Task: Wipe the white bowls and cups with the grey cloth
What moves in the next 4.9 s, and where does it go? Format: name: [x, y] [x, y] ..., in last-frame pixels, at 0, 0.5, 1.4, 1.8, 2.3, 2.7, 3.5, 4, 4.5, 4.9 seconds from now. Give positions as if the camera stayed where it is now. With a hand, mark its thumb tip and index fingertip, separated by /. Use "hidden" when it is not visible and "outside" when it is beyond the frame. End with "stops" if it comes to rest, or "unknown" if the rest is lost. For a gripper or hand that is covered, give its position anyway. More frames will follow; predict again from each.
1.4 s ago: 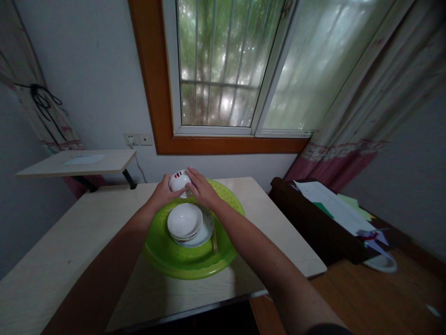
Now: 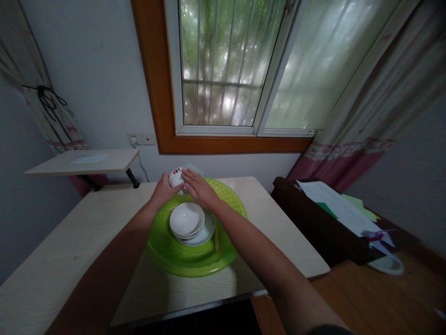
grey cloth: [193, 171] [196, 172] [189, 168] [192, 169] [188, 171] [193, 169] [195, 171] [191, 171] [192, 167] [197, 189]
left hand: [183, 185]/[173, 178] [184, 185]/[174, 176] [180, 181]/[170, 175] [186, 189]/[178, 179] [182, 183]/[172, 176] [182, 183]/[171, 176] [186, 190]/[177, 179] [187, 193]/[180, 181] [185, 191]/[176, 180] [180, 183]/[173, 177]
right hand: [185, 186]/[179, 175] [195, 176]/[193, 168] [189, 183]/[188, 169] [192, 181]/[191, 169] [186, 187]/[181, 173] [192, 180]/[191, 168] [188, 189]/[192, 168] [187, 192]/[183, 174] [192, 180]/[192, 166] [194, 178]/[190, 176]

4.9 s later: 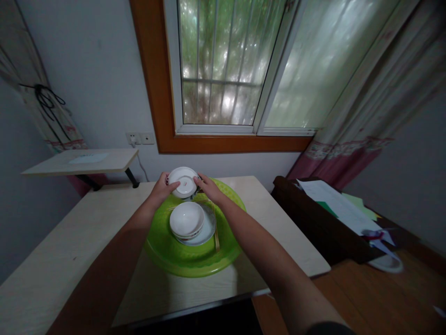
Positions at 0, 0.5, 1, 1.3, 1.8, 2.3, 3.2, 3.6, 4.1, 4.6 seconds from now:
white bowl with red markings: [183, 181] [178, 187] [175, 187] [175, 186] [174, 187] stops
grey cloth: [197, 189] [194, 191] [195, 185] [196, 186] [180, 188] [176, 183] [173, 191] [177, 190] [173, 188] [173, 193]
left hand: [180, 182]/[173, 177] [167, 173]/[167, 173] [164, 174]/[163, 173] [164, 173]/[163, 172] [165, 173]/[162, 172] [162, 173]/[159, 173] stops
right hand: [194, 177]/[190, 176] [189, 184]/[187, 181] [197, 180]/[194, 175] [197, 179]/[196, 176] [181, 191]/[181, 188] [179, 197]/[172, 186] [179, 199]/[171, 191] [183, 195]/[175, 190] [180, 198]/[171, 187] [178, 201]/[171, 191]

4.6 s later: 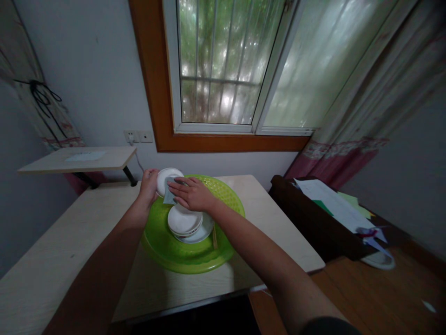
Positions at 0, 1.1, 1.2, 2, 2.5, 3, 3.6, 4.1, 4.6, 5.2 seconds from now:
right hand: [176, 199]/[169, 189] [181, 193]/[178, 188] [181, 196]/[177, 192] [177, 202]/[172, 196] [180, 199]/[174, 192] [183, 192]/[177, 183] [183, 191]/[177, 181] [179, 196]/[172, 183] [177, 201]/[169, 189] [178, 203]/[169, 194]

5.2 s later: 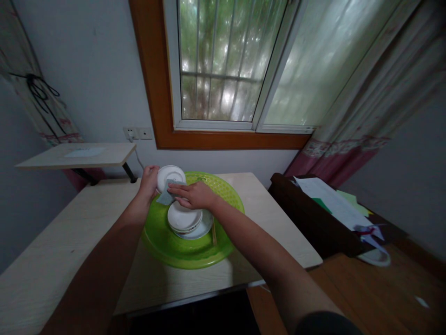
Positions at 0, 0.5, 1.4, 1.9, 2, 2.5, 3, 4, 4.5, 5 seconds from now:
grey cloth: [167, 194] [173, 190] [169, 193] [172, 184] [172, 186] [170, 184] [171, 188] [179, 183] [174, 184] [180, 188]
right hand: [178, 199]/[169, 190] [181, 192]/[177, 183] [178, 200]/[170, 190] [178, 193]/[174, 183] [178, 194]/[175, 185] [177, 194]/[171, 181] [178, 198]/[171, 188] [183, 188]/[181, 181] [180, 190]/[176, 178] [182, 193]/[183, 189]

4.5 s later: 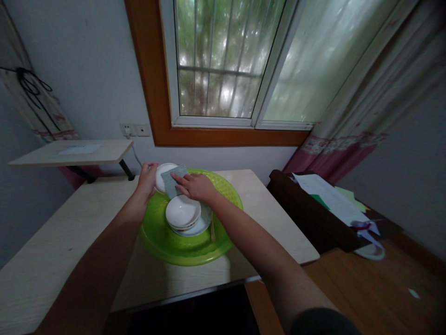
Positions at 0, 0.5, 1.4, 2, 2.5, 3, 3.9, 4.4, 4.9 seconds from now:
grey cloth: [172, 181] [178, 185] [193, 188] [171, 182] [177, 177] [171, 182] [173, 184] [174, 191] [180, 188]
right hand: [178, 188]/[173, 175] [180, 190]/[181, 187] [186, 178]/[192, 182] [175, 193]/[168, 181] [182, 186]/[177, 176] [173, 194]/[169, 178] [176, 187]/[172, 175] [175, 193]/[172, 187] [179, 184]/[181, 182]

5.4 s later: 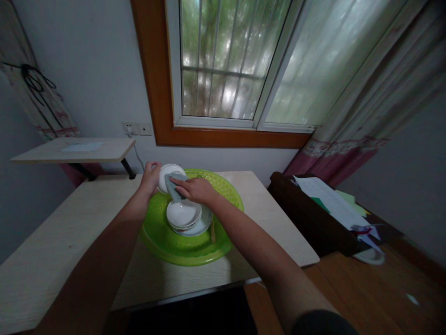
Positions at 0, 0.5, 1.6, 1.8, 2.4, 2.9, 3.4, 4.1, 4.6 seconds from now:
white bowl with red markings: [172, 179] [171, 178] [173, 180] [171, 179] [170, 176] [174, 178] [183, 179] [187, 172] [186, 175]
grey cloth: [174, 185] [181, 190] [173, 188] [180, 180] [183, 195] [199, 194] stops
left hand: [162, 164]/[159, 163] [160, 164]/[157, 163] [163, 165]/[161, 165] [162, 165]/[159, 164] [158, 165]/[154, 163] [168, 167]/[166, 166] [186, 182]/[182, 182] [172, 169]/[171, 166] [178, 172]/[179, 173]
right hand: [177, 190]/[173, 179] [181, 186]/[185, 187] [176, 189]/[172, 175] [182, 183]/[181, 170] [182, 187]/[190, 191] [190, 172]/[190, 170] [198, 165]/[186, 180] [201, 167]/[194, 165] [201, 169]/[194, 164]

